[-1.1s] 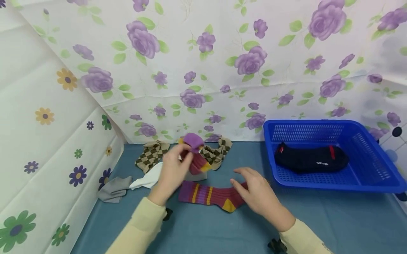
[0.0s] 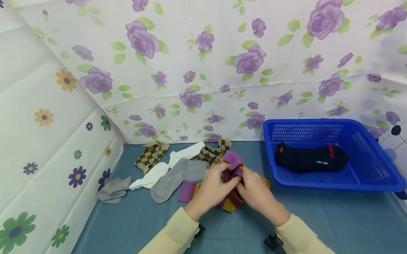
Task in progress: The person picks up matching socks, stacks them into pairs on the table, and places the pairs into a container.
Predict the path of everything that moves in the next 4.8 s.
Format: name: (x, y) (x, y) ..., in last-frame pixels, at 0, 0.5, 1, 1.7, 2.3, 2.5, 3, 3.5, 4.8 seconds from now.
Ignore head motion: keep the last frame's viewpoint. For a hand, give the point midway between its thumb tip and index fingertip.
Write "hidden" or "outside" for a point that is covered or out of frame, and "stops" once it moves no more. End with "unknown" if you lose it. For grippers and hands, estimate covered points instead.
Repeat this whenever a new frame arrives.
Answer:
maroon sock with purple and yellow stripes: (233, 171) (226, 172) (228, 166) (232, 159) (225, 163) (216, 166) (209, 174) (221, 185) (221, 194)
left hand: (235, 171) (225, 165) (227, 161) (234, 152) (209, 144) (192, 143) (170, 154) (181, 175) (185, 185)
right hand: (231, 173) (225, 166) (232, 157) (227, 163) (234, 174) (235, 178) (249, 177) (258, 170) (254, 180)

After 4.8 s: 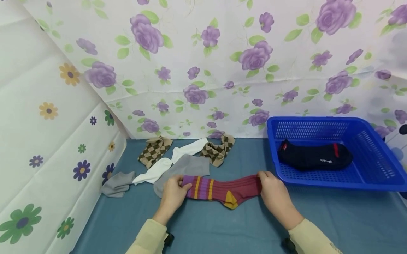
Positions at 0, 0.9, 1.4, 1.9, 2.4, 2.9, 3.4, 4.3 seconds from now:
left hand: (188, 181) (196, 185) (195, 187) (195, 186) (184, 184) (187, 184) stops
right hand: (256, 177) (247, 181) (248, 179) (249, 178) (252, 177) (248, 178) (254, 178) (250, 184)

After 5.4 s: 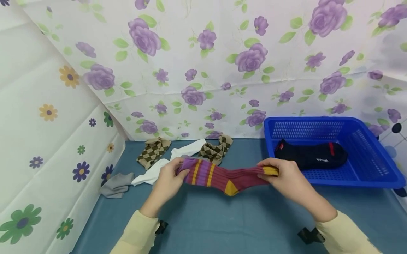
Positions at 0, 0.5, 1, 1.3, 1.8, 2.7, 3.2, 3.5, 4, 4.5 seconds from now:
maroon sock with purple and yellow stripes: (226, 179) (254, 157) (291, 141) (312, 142) (322, 144) (320, 153) (321, 153) (320, 153) (317, 155) (320, 156)
maroon sock with purple and yellow stripes: (227, 185) (255, 162) hidden hidden hidden (319, 165) (319, 166) (320, 166) (319, 166) hidden
left hand: (188, 164) (207, 148) (239, 136) (262, 136) (277, 136) (282, 140) (282, 146) (283, 152) (284, 146) (262, 128)
right hand: (255, 170) (287, 148) (331, 130) (351, 131) (354, 132) (348, 144) (347, 141) (342, 148) (323, 138) (283, 125)

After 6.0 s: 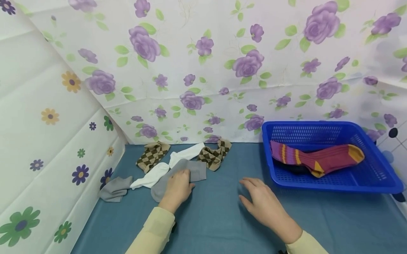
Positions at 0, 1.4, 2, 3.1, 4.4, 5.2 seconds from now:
gray ankle sock: (180, 171) (224, 186) (224, 181) (220, 186) stops
left hand: (191, 178) (224, 181) (210, 183) (198, 178) (206, 184) (193, 175)
right hand: (235, 188) (226, 184) (241, 171) (239, 176) (239, 186) (238, 181)

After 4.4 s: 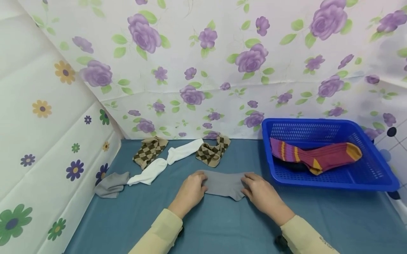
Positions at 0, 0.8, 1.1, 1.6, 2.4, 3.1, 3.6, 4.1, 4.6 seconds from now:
gray ankle sock: (111, 185) (111, 185) (111, 185) (111, 185) (132, 185) (144, 174) (181, 146) (225, 162) (227, 166)
white sock: (149, 172) (149, 172) (149, 172) (149, 172) (149, 172) (159, 176) (170, 179) (159, 181) (159, 181)
left hand: (205, 181) (192, 172) (175, 170) (131, 177) (125, 187) (133, 162) (165, 139) (217, 149) (226, 157)
right hand: (238, 183) (238, 178) (239, 177) (239, 175) (237, 177) (237, 178) (233, 174) (222, 176) (222, 177)

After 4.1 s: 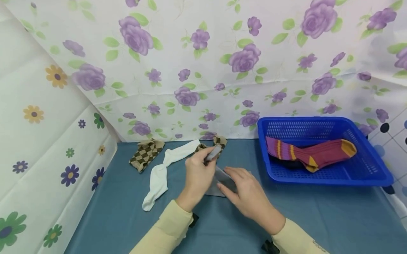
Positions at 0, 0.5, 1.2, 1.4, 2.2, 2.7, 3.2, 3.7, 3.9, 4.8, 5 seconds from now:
gray ankle sock: (218, 164) (220, 167) (220, 181) (222, 174) (217, 168) (222, 167) (221, 168) (218, 165) (217, 173) (218, 181) (219, 181)
left hand: (213, 150) (222, 158) (231, 168) (234, 168) (218, 167) (223, 168) (218, 172) (196, 171) (194, 169) (197, 176) (197, 176)
right hand: (218, 176) (219, 178) (223, 157) (226, 155) (224, 157) (225, 157) (225, 163) (241, 156) (242, 164) (243, 174) (243, 173)

